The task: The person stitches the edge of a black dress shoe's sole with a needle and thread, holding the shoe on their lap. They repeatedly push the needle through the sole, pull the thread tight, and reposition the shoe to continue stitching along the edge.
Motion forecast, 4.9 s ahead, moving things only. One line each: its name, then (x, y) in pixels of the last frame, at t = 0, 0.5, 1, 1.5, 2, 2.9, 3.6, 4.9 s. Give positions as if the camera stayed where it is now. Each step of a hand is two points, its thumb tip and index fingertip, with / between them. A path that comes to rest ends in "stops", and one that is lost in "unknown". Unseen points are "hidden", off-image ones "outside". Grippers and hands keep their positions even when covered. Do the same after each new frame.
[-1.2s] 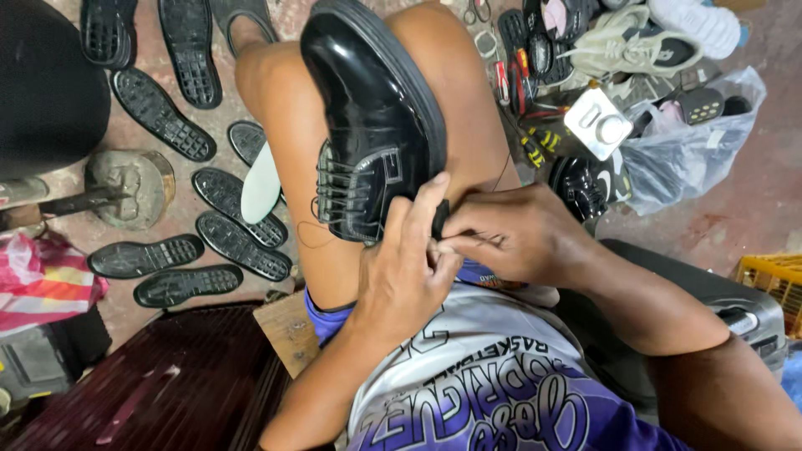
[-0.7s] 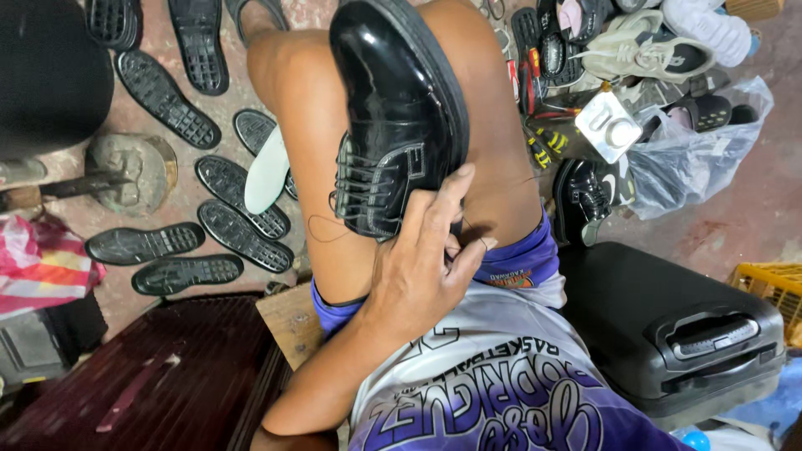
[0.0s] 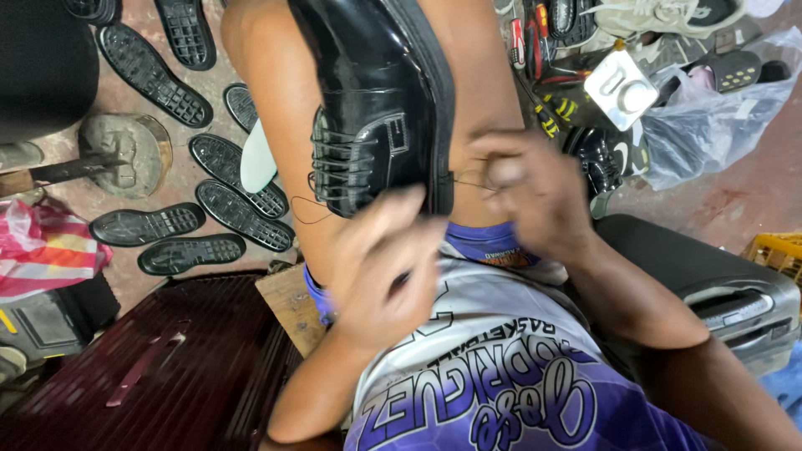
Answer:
black dress shoe: (382, 100) (385, 111) (392, 126) (391, 121) (395, 123) (399, 109) (394, 127) (363, 76)
stitching awl needle: (499, 173) (478, 196) (474, 189) (489, 209) (486, 193) (497, 173) (515, 188) (435, 162)
black sewing thread: (471, 183) (303, 211) (319, 221) (301, 205) (301, 198) (311, 214) (305, 209) (452, 62)
left hand: (425, 237)/(420, 223) (386, 217)/(382, 210) (269, 237)/(259, 263) (401, 214)/(395, 214) (352, 228)/(339, 258) (271, 236)/(255, 235) (390, 211)/(380, 230) (387, 205)/(384, 182)
right hand: (502, 171)/(481, 145) (419, 229)/(456, 155) (414, 218)/(456, 166) (446, 244)/(465, 152) (453, 231)/(478, 147) (464, 198)/(469, 169) (483, 196)/(488, 185) (403, 137)/(426, 147)

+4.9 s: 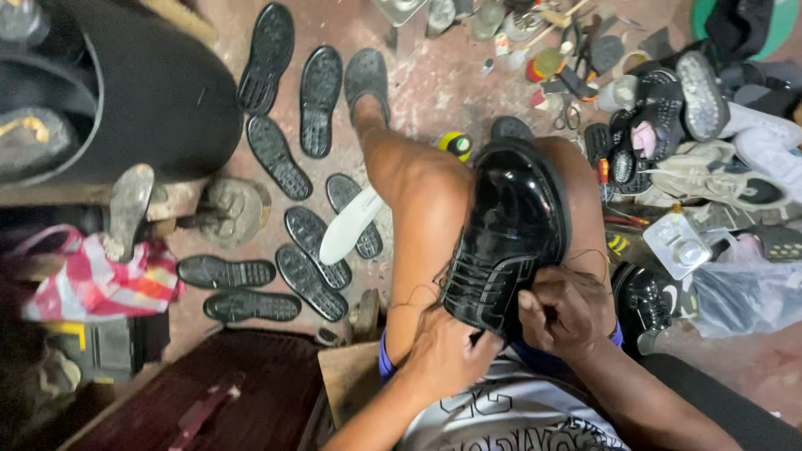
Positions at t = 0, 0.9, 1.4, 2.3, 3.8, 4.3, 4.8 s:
black dress shoe: (504, 238) (473, 262) (474, 277) (498, 247) (504, 260) (499, 253) (535, 268)
stitching awl needle: (549, 313) (785, 258) (703, 274) (558, 302) (553, 311) (540, 304) (619, 290)
black sewing thread: (589, 257) (592, 274) (646, 282) (608, 275) (608, 275) (608, 275) (449, 343)
left hand: (494, 334)/(494, 314) (475, 320)/(486, 287) (470, 318)/(484, 302) (528, 321)/(527, 305) (533, 332)/(526, 305) (528, 320)/(523, 302) (359, 338)/(361, 343)
right hand: (524, 286)/(541, 298) (767, 242)/(767, 254) outside (578, 317)/(562, 296) (570, 316)/(558, 305) (547, 306)/(562, 305) (593, 295)/(593, 290)

